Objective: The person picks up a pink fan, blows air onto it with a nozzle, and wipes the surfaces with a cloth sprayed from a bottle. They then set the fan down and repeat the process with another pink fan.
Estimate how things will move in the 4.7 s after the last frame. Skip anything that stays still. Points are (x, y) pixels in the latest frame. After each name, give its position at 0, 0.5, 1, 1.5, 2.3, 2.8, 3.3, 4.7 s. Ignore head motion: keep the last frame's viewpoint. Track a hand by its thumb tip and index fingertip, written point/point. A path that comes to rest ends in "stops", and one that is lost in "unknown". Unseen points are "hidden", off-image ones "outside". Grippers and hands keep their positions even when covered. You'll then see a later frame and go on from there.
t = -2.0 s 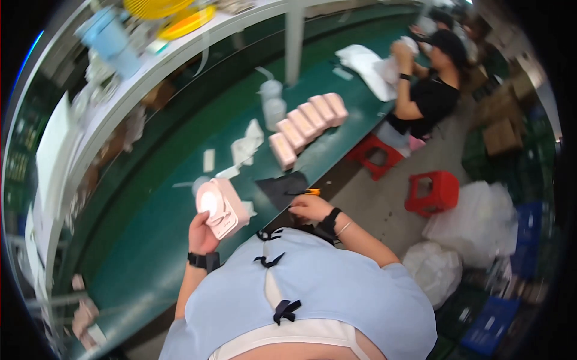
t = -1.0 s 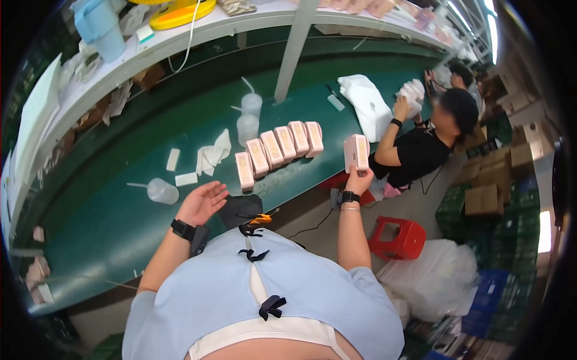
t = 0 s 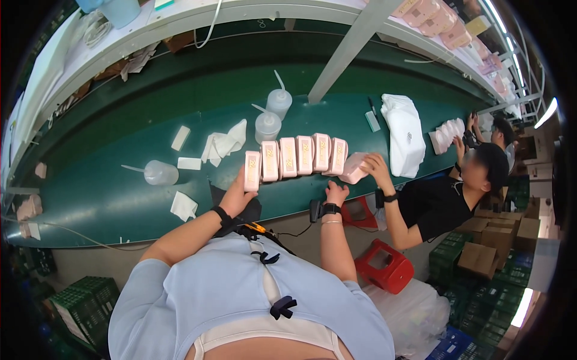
row of pink fans: (297, 157) (297, 156) (298, 156) (323, 158) (337, 150) stops
small white wiping cloth: (184, 206) (184, 206) (184, 206) (184, 206) (184, 206) (186, 205) (182, 205) (213, 188)
left hand: (254, 193)/(245, 163) (255, 188)/(242, 159) (262, 183)/(245, 154) (287, 193)/(280, 159) (181, 205)/(179, 192) (166, 234)/(171, 218) (138, 238)/(139, 222) (179, 183)/(169, 161)
right hand: (330, 181)/(343, 183) (334, 169)/(347, 167) (333, 171)/(341, 163) (359, 168)/(365, 159) (304, 240)/(302, 240) (256, 253)/(256, 252) (200, 197)/(206, 188) (236, 173)/(228, 168)

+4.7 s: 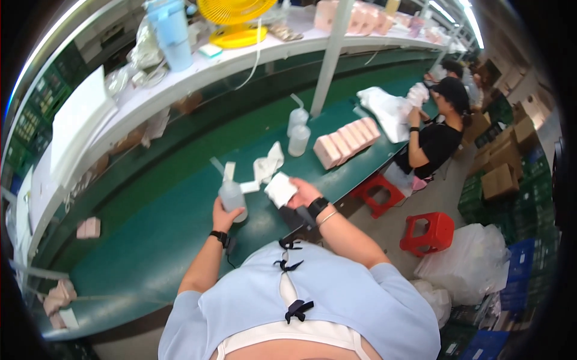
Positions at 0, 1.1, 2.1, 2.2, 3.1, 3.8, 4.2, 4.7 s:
pink fan: (93, 228) (93, 228) (93, 228) (93, 228) (93, 228) (103, 192) (119, 216) (163, 252)
small white wiping cloth: (280, 190) (257, 192) (282, 205) (283, 206) (284, 220) (286, 226) (289, 223) (284, 220)
translucent squeeze bottle: (233, 200) (231, 251) (242, 218) (240, 210) stops
left hand: (241, 208)/(224, 195) (230, 256)/(235, 247) (249, 234)/(242, 211) (251, 226)/(238, 203) (149, 228)/(141, 232) (129, 206)/(137, 208) (153, 236)/(160, 230) (177, 265)/(187, 259)
right hand: (289, 179)/(279, 181) (267, 182)/(257, 184) (288, 198)/(285, 199) (290, 201)/(287, 202) (295, 215)/(291, 214) (299, 219)/(298, 221) (299, 217)/(298, 217) (294, 215)/(294, 215)

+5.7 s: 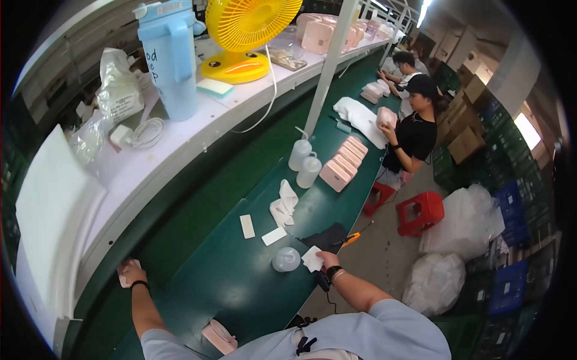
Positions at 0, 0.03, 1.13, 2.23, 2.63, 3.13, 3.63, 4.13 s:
pink fan: (127, 274) (127, 273) (298, 311) (345, 281) (350, 285) (338, 299) (316, 297) (303, 294)
small white wiping cloth: (313, 258) (312, 258) (306, 251) (339, 238) (365, 238) (355, 234) (348, 232) hidden
left hand: (142, 267)/(125, 258) (140, 268)/(123, 258) (307, 314)/(269, 312) (354, 304)/(314, 288) (347, 295)/(329, 281) (343, 306)/(317, 290) (288, 308)/(294, 281) (280, 302)/(292, 276)
right hand: (317, 251)/(316, 253) (317, 251)/(316, 253) (307, 240)/(294, 238) (350, 238)/(327, 240) (369, 245)/(357, 243) (364, 289)/(357, 291) (347, 239)/(337, 222) (360, 319)/(347, 320)

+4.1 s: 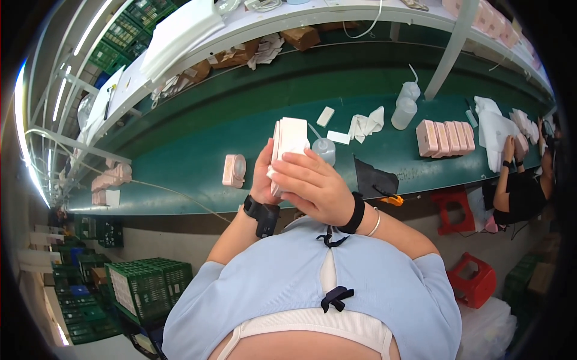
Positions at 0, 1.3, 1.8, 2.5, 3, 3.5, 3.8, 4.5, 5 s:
pink fan: (290, 151) (289, 181) (284, 171) (282, 179) (280, 182) (277, 208) (261, 234) (240, 256) (278, 234)
small white wiping cloth: hidden (301, 146) (304, 168) (307, 193) (341, 179) stops
orange air nozzle gun: (392, 200) (392, 200) (392, 200) (392, 200) (392, 200) (407, 192) (336, 214) (320, 226) (350, 204)
left hand: (270, 139)/(296, 132) (265, 156)/(307, 164) (258, 159)/(293, 156) (261, 171)/(288, 167) (261, 177)/(289, 172) (260, 209)/(280, 200) (263, 237)/(257, 229) (252, 256)/(240, 246) (282, 253)/(258, 220)
right hand: (291, 199)/(277, 174) (303, 147)/(295, 141) (291, 205)/(285, 157) (321, 200)/(302, 187) (380, 216)/(383, 213) (406, 191)/(406, 184) (341, 216)/(342, 212) (325, 226)/(331, 215) (354, 213)/(356, 207)

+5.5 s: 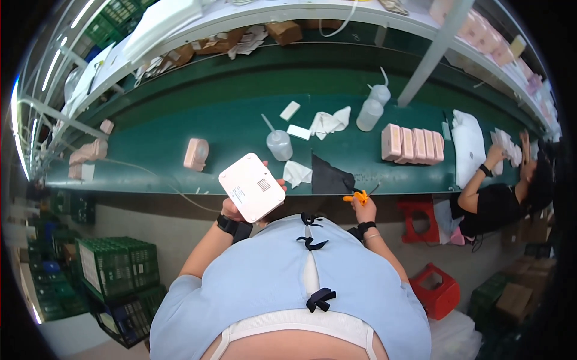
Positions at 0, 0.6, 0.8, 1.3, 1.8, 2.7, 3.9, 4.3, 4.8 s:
pink fan: (196, 154) (196, 154) (196, 154) (196, 154) (196, 154) (202, 160) (186, 224) (182, 198) (182, 178)
pink fan: (252, 187) (347, 184) (392, 190) (453, 172) (444, 156) stops
orange air nozzle gun: (359, 197) (359, 198) (359, 198) (359, 199) (359, 199) (365, 197) (232, 178) (261, 173) (361, 203)
left hand: (234, 212)/(268, 164) (322, 216)/(355, 152) (363, 215)/(393, 155) (276, 185)/(276, 170) (226, 204)/(222, 198) (202, 161)/(197, 154) (180, 219)/(179, 207) (176, 194)/(196, 185) (198, 172)/(206, 157)
right hand: (352, 198)/(357, 199) (370, 204)/(358, 190) (399, 208)/(393, 189) (448, 178)/(453, 179) (438, 180)/(442, 183) (365, 197)/(367, 195) (239, 192)/(249, 187) (273, 186)/(275, 183) (358, 199)/(360, 200)

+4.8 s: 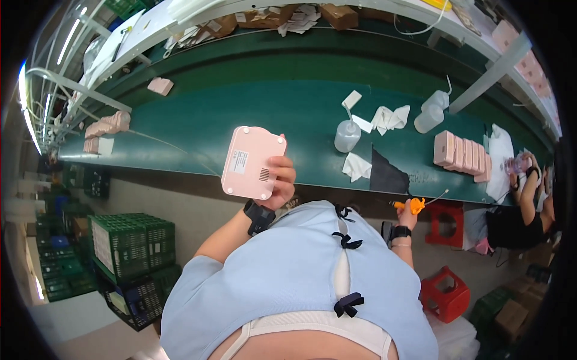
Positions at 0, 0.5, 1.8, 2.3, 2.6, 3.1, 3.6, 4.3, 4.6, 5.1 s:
pink fan: (253, 163) (264, 165) (260, 168) (297, 165) (316, 151) (385, 144) (428, 159) (435, 157) stops
small white wiping cloth: (356, 166) (356, 166) (339, 159) (339, 138) (303, 180) (392, 196) (417, 181) (405, 202) (379, 232) (371, 262)
pink fan: (163, 86) (163, 86) (163, 86) (163, 86) (163, 86) (163, 86) (163, 86) (163, 86) (163, 86) (204, 49)
left hand: (268, 156)/(282, 140) (277, 158)/(291, 143) (251, 146)/(287, 143) (275, 148)/(297, 149) (300, 144)/(320, 143) (370, 140)/(364, 119) (363, 179)/(369, 165) (250, 117)/(245, 115) (234, 81)/(223, 85) (226, 80)/(225, 88)
right hand: (406, 200)/(407, 201) (392, 202)/(390, 203) (346, 162)/(346, 157) (355, 150)/(349, 142) (331, 190)/(313, 186) (388, 171)/(385, 160) (431, 173)/(425, 162) (422, 193)/(408, 184) (395, 227)/(386, 223) (382, 257)/(377, 255)

